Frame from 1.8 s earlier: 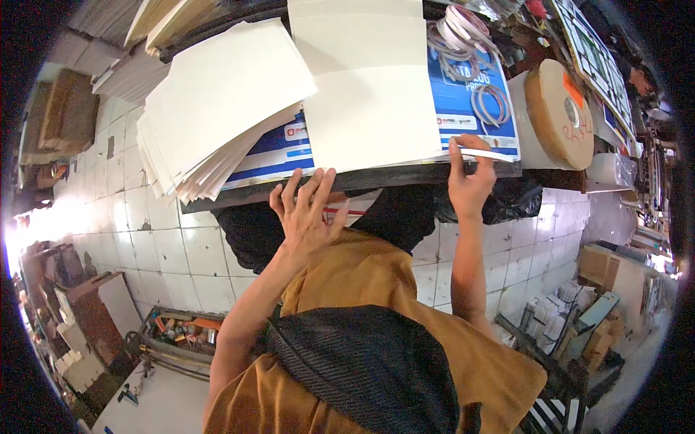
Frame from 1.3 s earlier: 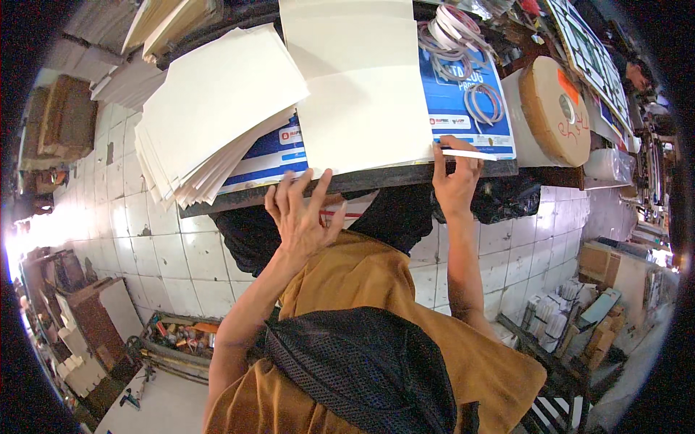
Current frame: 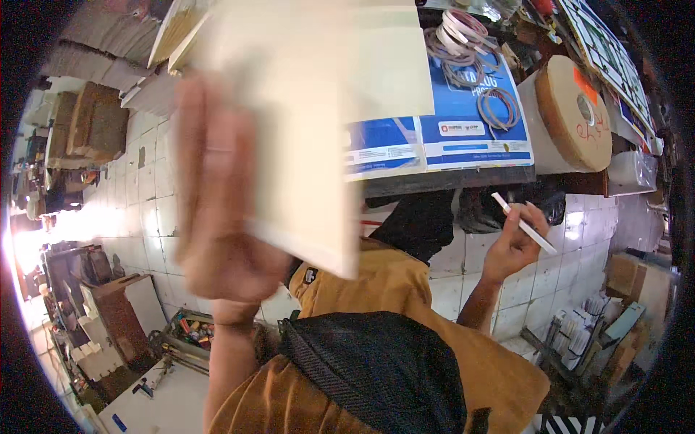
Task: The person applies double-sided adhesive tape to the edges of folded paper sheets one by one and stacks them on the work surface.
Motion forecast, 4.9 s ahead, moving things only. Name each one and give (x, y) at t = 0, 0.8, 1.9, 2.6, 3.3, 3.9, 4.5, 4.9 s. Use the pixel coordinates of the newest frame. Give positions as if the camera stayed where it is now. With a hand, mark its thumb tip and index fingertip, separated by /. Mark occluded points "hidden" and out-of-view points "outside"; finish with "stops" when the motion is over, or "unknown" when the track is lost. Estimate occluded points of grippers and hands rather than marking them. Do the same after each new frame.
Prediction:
white double-sided tape roll: (532, 232) (434, 165) (488, 148) (468, 167) (499, 175) (524, 225) (399, 181) (407, 184)
folded cream paper sheet: (288, 136) (242, 110) (242, 110) (242, 110) (242, 110) (242, 110) hidden hidden
folded cream paper sheet: (391, 65) (380, 113) (381, 117) (378, 117) (375, 114) (300, 114) (242, 116) (242, 116)
folded cream paper sheet: hidden hidden hidden (372, 59) (372, 59) (372, 59) (396, 135) (396, 136)
left hand: (265, 178)/(249, 95) (368, 173)/(355, 132) (359, 206)/(343, 170) (355, 182)/(337, 150) (432, 161)/(401, 126) (280, 172)/(296, 115) (333, 207)/(322, 174) (338, 212)/(330, 184)
right hand: (513, 210)/(524, 208) (394, 161)/(404, 143) (454, 138)/(462, 131) (433, 159)/(440, 159) (462, 165)/(473, 159) (508, 206)/(521, 205) (359, 193)/(363, 167) (372, 182)/(377, 159)

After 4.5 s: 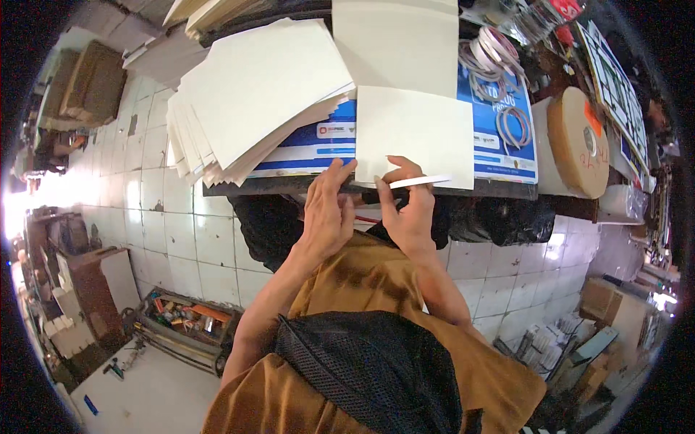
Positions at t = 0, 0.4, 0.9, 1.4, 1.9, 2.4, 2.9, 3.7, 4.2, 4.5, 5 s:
white double-sided tape roll: (419, 181) (425, 185) (504, 192) (495, 198) (477, 205) (484, 233) (531, 249) (485, 194) (409, 159) (414, 160) (497, 164)
folded cream paper sheet: (415, 136) (415, 136) (412, 137) (412, 138) (397, 122) (394, 121) (386, 97) (266, 86) stops
folded cream paper sheet: (395, 46) (395, 46) (395, 46) (395, 46) (395, 46) (395, 46) (395, 46) (403, 114) stops
left hand: (345, 197)/(343, 162) (350, 203)/(350, 174) (364, 212)/(372, 182) (367, 215)/(375, 186) (429, 186)/(435, 154) (435, 186)/(432, 152) (352, 160)/(404, 104) (396, 165)/(401, 129) (338, 192)/(327, 160) (354, 195)/(345, 158) (373, 205)/(362, 165)
right hand: (377, 187)/(387, 162) (391, 178)/(401, 156) (477, 180)/(488, 173) (467, 182)/(474, 182) (445, 192)/(453, 189) (450, 215)/(455, 208) (524, 230)/(531, 230) (450, 179)/(464, 167) (368, 157)/(376, 138) (376, 156)/(390, 135) (467, 147)/(483, 138)

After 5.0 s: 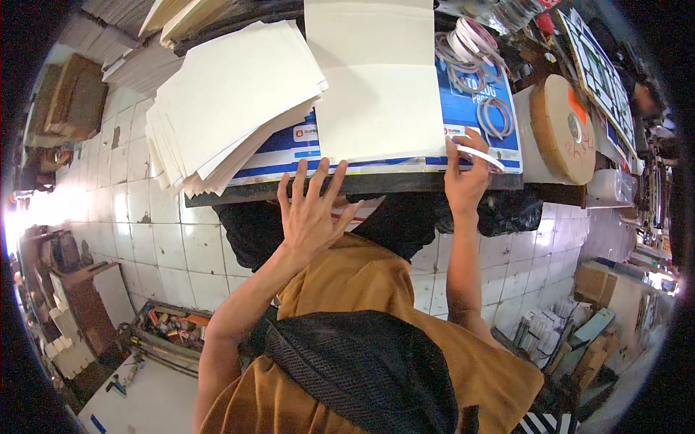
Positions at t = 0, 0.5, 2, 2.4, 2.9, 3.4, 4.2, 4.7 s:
white double-sided tape roll: (480, 157) (473, 163) (522, 222) (502, 195) (401, 167) (402, 169) (485, 171) (467, 192)
folded cream paper sheet: (380, 112) (379, 112) (247, 86) (240, 92) stops
folded cream paper sheet: (369, 33) (369, 33) (369, 33) (374, 76) (385, 122) (386, 122) (388, 120) (378, 124)
left hand: (356, 206)/(343, 166) (356, 202)/(342, 161) (273, 112)/(279, 84) (406, 117)/(400, 85) (330, 203)/(315, 168) (345, 212)/(338, 177) (362, 208)/(356, 173) (416, 178)/(412, 139)
right hand: (449, 142)/(465, 132) (443, 148)/(453, 135) (515, 203)/(532, 196) (477, 175)/(503, 161) (356, 168)/(371, 136) (359, 169)/(374, 137) (456, 153)/(468, 140) (436, 177)/(446, 166)

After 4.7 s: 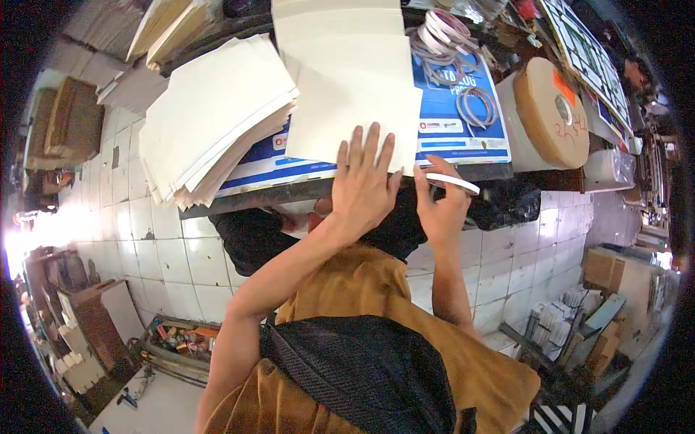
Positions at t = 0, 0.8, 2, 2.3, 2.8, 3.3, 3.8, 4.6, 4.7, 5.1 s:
white double-sided tape roll: (452, 183) (503, 232) (364, 171) (356, 168) (473, 163) (456, 163) (447, 186) (489, 206) (486, 202) (463, 184)
folded cream paper sheet: (354, 123) (370, 159) (223, 105) (223, 105) (223, 105) (223, 105) (223, 105) (223, 105) hidden hidden
folded cream paper sheet: (347, 56) (347, 56) (346, 126) (346, 123) (351, 123) (351, 120) (346, 122) (196, 82) (213, 99) (220, 104)
folded cream paper sheet: hidden hidden (338, 48) (338, 48) (338, 48) (338, 48) (338, 48) (338, 48) (338, 48) (346, 74)
left hand: (399, 173)/(391, 135) (387, 204)/(405, 171) (313, 207)/(288, 172) (319, 215)/(297, 181) (331, 207)/(312, 174) (327, 195)/(311, 163) (395, 177)/(381, 137) (214, 137)/(193, 88) (244, 124)/(237, 92) (376, 119)/(357, 89)
right hand: (419, 171)/(428, 159) (483, 208)/(493, 203) (327, 173)/(329, 152) (317, 170)/(318, 151) (439, 149)/(451, 137) (420, 159)/(429, 147) (413, 180)/(430, 162) (492, 190)/(511, 169) (499, 191)/(509, 168) (511, 191)/(486, 142)

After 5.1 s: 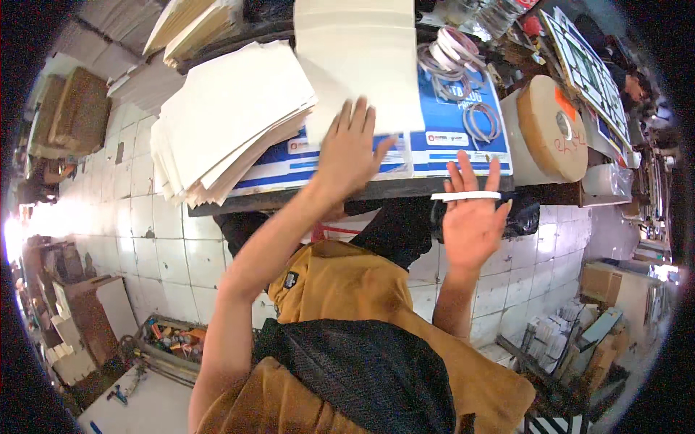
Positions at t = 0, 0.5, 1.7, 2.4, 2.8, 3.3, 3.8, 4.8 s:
white double-sided tape roll: (468, 196) (441, 198) (480, 161) (475, 157) (460, 185) (489, 231) (501, 219) (377, 201)
folded cream paper sheet: (362, 87) (367, 126) (369, 128) (368, 122) (358, 126) (369, 150) (221, 109) (235, 109)
left hand: (388, 132)/(371, 102) (372, 227)/(368, 188) (344, 210)/(325, 181) (337, 203)/(323, 173) (409, 179)/(397, 143) (416, 202)/(407, 164) (293, 128)/(288, 91) (320, 221)/(298, 197)
right hand: (513, 203)/(490, 157) (396, 205)/(411, 163) (445, 151)/(458, 131) (439, 157)/(445, 143) (428, 177)/(437, 165) (476, 218)/(482, 211) (488, 200)/(498, 190) (336, 194)/(342, 171)

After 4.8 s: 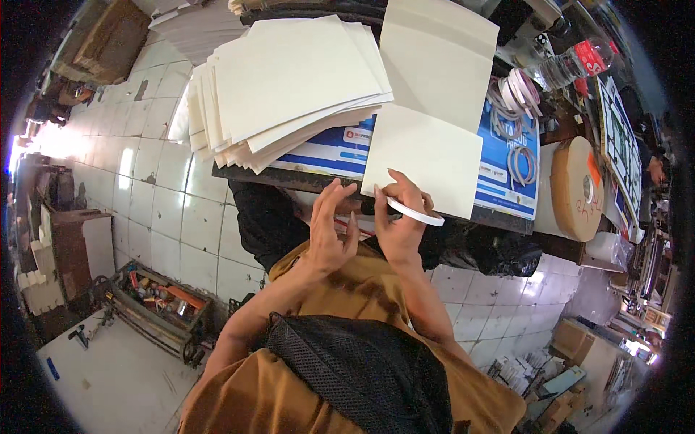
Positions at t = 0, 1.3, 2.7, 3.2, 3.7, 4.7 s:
white double-sided tape roll: (415, 212) (518, 278) (486, 233) (423, 194) (480, 207) (506, 216)
folded cream paper sheet: (424, 159) (436, 148) stops
left hand: (351, 215)/(342, 186) (384, 178)/(391, 171) (417, 211)/(403, 159) (361, 207)/(353, 171) (377, 218)/(371, 174) (381, 225)/(381, 180)
right hand: (377, 194)/(390, 173) (521, 255)/(528, 255) (461, 205)/(477, 196) (385, 176)/(397, 158) (450, 189)/(464, 176) (486, 199)/(492, 195)

